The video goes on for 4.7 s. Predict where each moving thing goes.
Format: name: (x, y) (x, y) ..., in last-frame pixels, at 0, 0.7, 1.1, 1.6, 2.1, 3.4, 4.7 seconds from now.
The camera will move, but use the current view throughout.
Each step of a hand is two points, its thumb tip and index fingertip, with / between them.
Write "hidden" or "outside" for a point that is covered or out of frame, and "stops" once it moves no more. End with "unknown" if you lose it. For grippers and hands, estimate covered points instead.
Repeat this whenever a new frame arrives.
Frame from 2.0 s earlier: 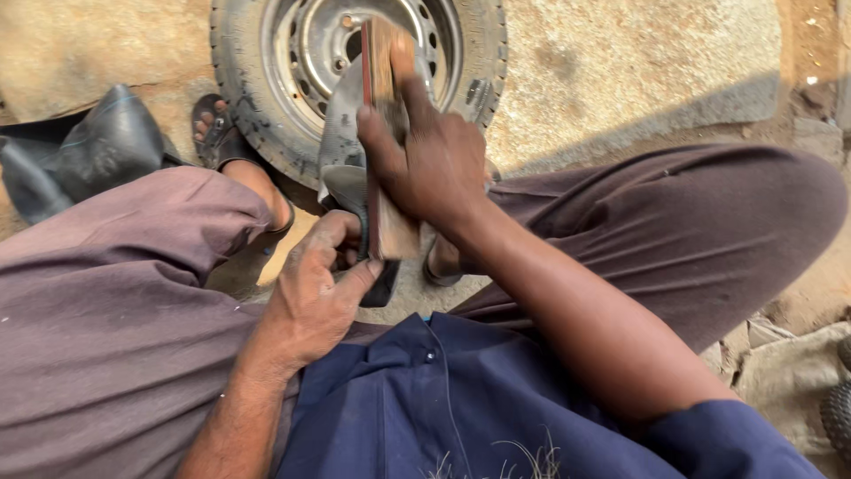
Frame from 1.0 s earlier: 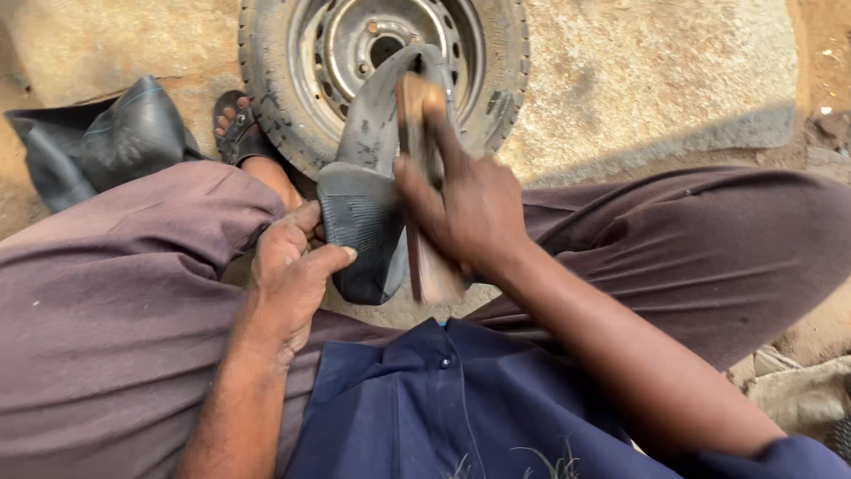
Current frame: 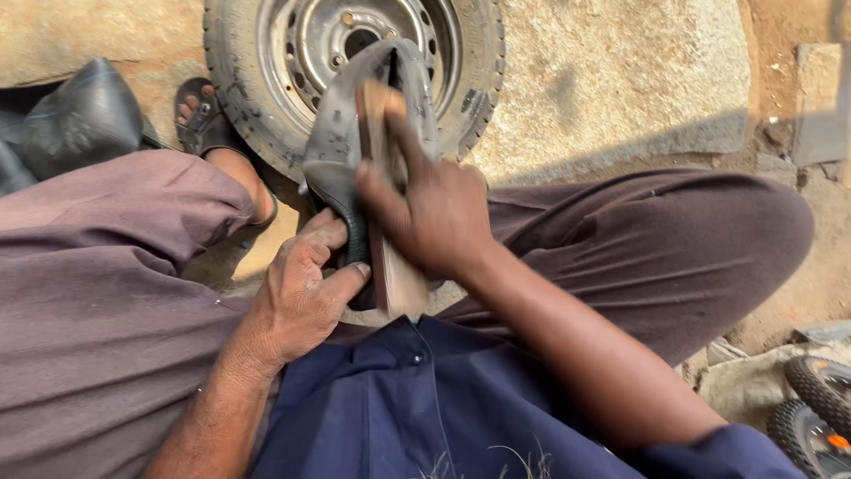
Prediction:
wooden sanding block: (391, 200) (389, 288) (392, 292) (386, 239) (419, 120) (431, 113) (413, 175)
grey-black rubber inner tube: (340, 168) (311, 160) (310, 161) (324, 165) (356, 170) (357, 167) (339, 170)
left hand: (355, 263)/(364, 232) (340, 234)/(345, 214) (338, 235)/(341, 210) (355, 244)/(366, 222) (362, 252)/(374, 225) (352, 249)/(362, 214) (343, 253)/(346, 218)
right hand: (368, 175)/(402, 116) (357, 248)/(383, 155) (365, 232)/(394, 144) (361, 213)/(391, 132) (397, 99)/(447, 45) (396, 112)/(449, 51) (384, 159)/(424, 92)

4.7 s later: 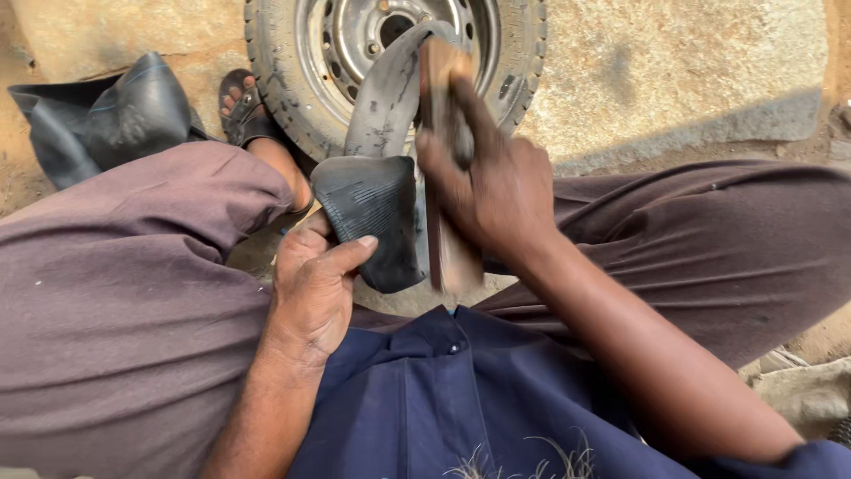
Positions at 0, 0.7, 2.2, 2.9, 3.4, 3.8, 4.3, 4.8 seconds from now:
wooden sanding block: (451, 166) (468, 107) (398, 243) (471, 161) (467, 123) (479, 116) (483, 124) (448, 218)
grey-black rubber inner tube: (376, 162) (400, 167) (397, 115) (399, 156) (401, 160) (405, 162) (408, 164) (385, 158)
left hand: (379, 246)/(383, 210) (394, 254)/(399, 219) (366, 251)/(368, 206) (394, 242)/(391, 208) (415, 252)/(416, 225) (415, 259)/(419, 234) (399, 249)/(406, 222) (384, 240)/(388, 210)
right hand: (421, 151)/(464, 80) (445, 80)/(510, 25) (375, 223)/(408, 142) (462, 119)/(471, 88) (443, 108)/(502, 55) (454, 98)/(512, 50) (458, 112)/(512, 72) (423, 205)/(468, 123)

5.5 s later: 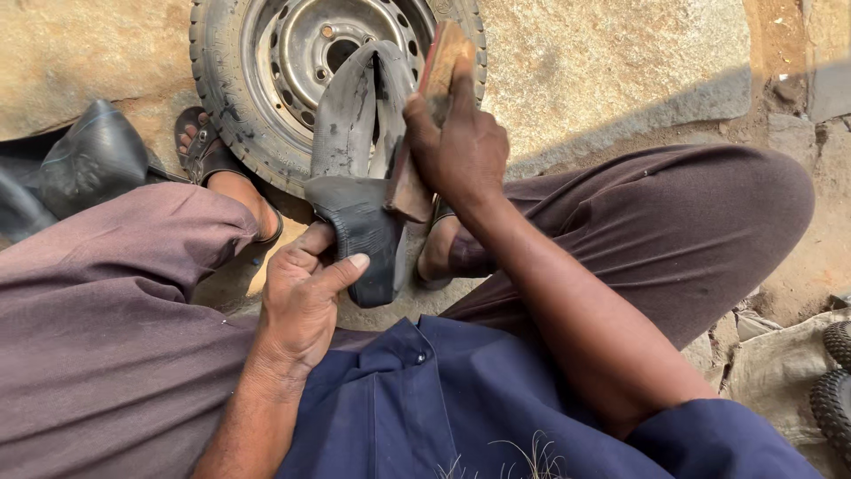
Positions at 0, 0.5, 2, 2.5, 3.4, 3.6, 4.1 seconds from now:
wooden sanding block: (429, 121) (426, 159) (399, 144) (417, 118) (423, 145) (445, 142) (401, 220)
grey-black rubber inner tube: (355, 180) (346, 174) (349, 179) (351, 182) (342, 174) (343, 176) (337, 181)
left hand: (359, 259)/(366, 226) (348, 253)/(350, 218) (367, 276)/(375, 241) (358, 273)/(367, 238) (349, 255)/(347, 225) (331, 240)/(328, 214) (344, 249)/(346, 221)
right hand: (398, 121)/(449, 79) (397, 142)/(452, 82) (376, 131)/(423, 82) (385, 127)/(440, 65) (399, 124)/(432, 75) (419, 119)/(438, 89) (374, 203)/(408, 131)

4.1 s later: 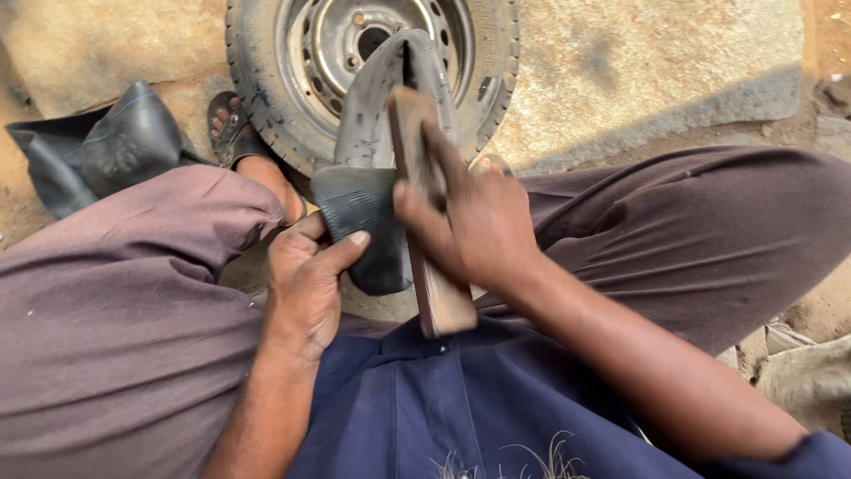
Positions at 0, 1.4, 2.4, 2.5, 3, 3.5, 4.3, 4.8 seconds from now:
wooden sanding block: (429, 212) (404, 214) (451, 103) (425, 198) (402, 264) (407, 187) (404, 233) (430, 130)
grey-black rubber inner tube: (368, 170) (353, 166) (381, 168) (362, 166) (360, 134) (360, 164) (348, 164) (379, 171)
left hand: (372, 238)/(375, 210) (387, 253)/(393, 221) (386, 250)/(384, 213) (374, 239)/(373, 211) (384, 246)/(384, 211) (386, 254)/(392, 218) (386, 249)/(392, 215) (388, 253)/(393, 224)
right hand: (405, 193)/(440, 122) (383, 200)/(422, 122) (429, 92)/(486, 32) (400, 183)/(436, 110) (382, 210)/(407, 129) (386, 177)/(418, 112) (382, 216)/(412, 141) (402, 129)/(455, 70)

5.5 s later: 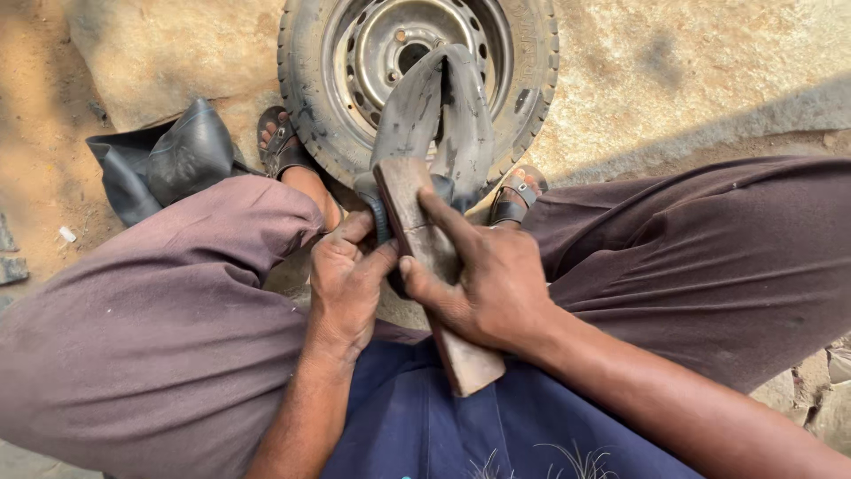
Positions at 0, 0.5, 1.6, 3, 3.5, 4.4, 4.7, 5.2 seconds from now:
wooden sanding block: (435, 274) (430, 199) (448, 236) (444, 188) (468, 122) (483, 118) (454, 140) (480, 110)
grey-black rubber inner tube: (400, 148) (388, 177) (388, 175) (398, 178) (412, 180) stops
left hand: (402, 243)/(405, 218) (414, 252)/(419, 225) (397, 244)/(395, 219) (420, 264)/(421, 243) (417, 264)/(422, 233) (404, 259)/(411, 219) (414, 266)/(420, 224) (407, 261)/(413, 227)
right hand: (419, 229)/(446, 151) (412, 187)/(443, 132) (428, 218)/(459, 157) (426, 176)/(459, 133) (447, 107)/(494, 72) (457, 107)/(511, 70) (439, 121)/(476, 93) (449, 106)/(497, 69)

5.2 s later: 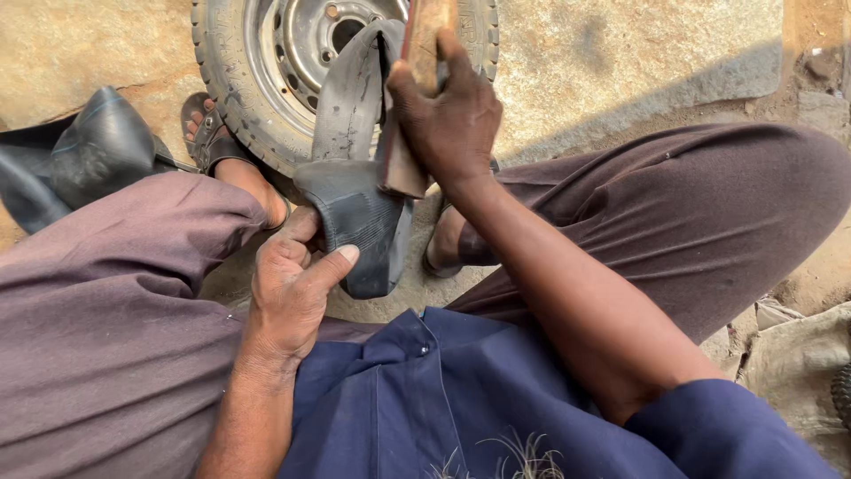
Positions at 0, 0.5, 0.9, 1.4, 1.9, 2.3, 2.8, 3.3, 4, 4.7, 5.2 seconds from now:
wooden sanding block: (416, 88) (411, 149) (415, 124) (383, 231) (366, 246) (372, 262) (373, 171) (394, 101) (364, 215) (387, 194) (363, 258)
grey-black rubber inner tube: (348, 164) (337, 161) (337, 161) (309, 162) (336, 123) (334, 135) (326, 165) (339, 166) (308, 167) (319, 162) (331, 131)
left hand: (352, 252)/(356, 216) (334, 239)/(339, 204) (334, 240)/(338, 203) (339, 235)/(347, 212) (349, 237)/(352, 224) (344, 229)/(346, 224) (355, 238)/(363, 221) (349, 239)/(357, 216) (350, 238)/(362, 217) (328, 227)/(332, 206) (333, 228)/(332, 217)
right hand: (382, 84)/(432, 44) (378, 134)/(416, 91) (385, 109)/(426, 69) (354, 212)/(372, 148) (340, 229)/(357, 161) (347, 228)/(369, 154) (350, 158)/(388, 107) (371, 99)/(419, 57) (345, 197)/(369, 131) (356, 177)/(390, 117) (336, 249)/(347, 168)

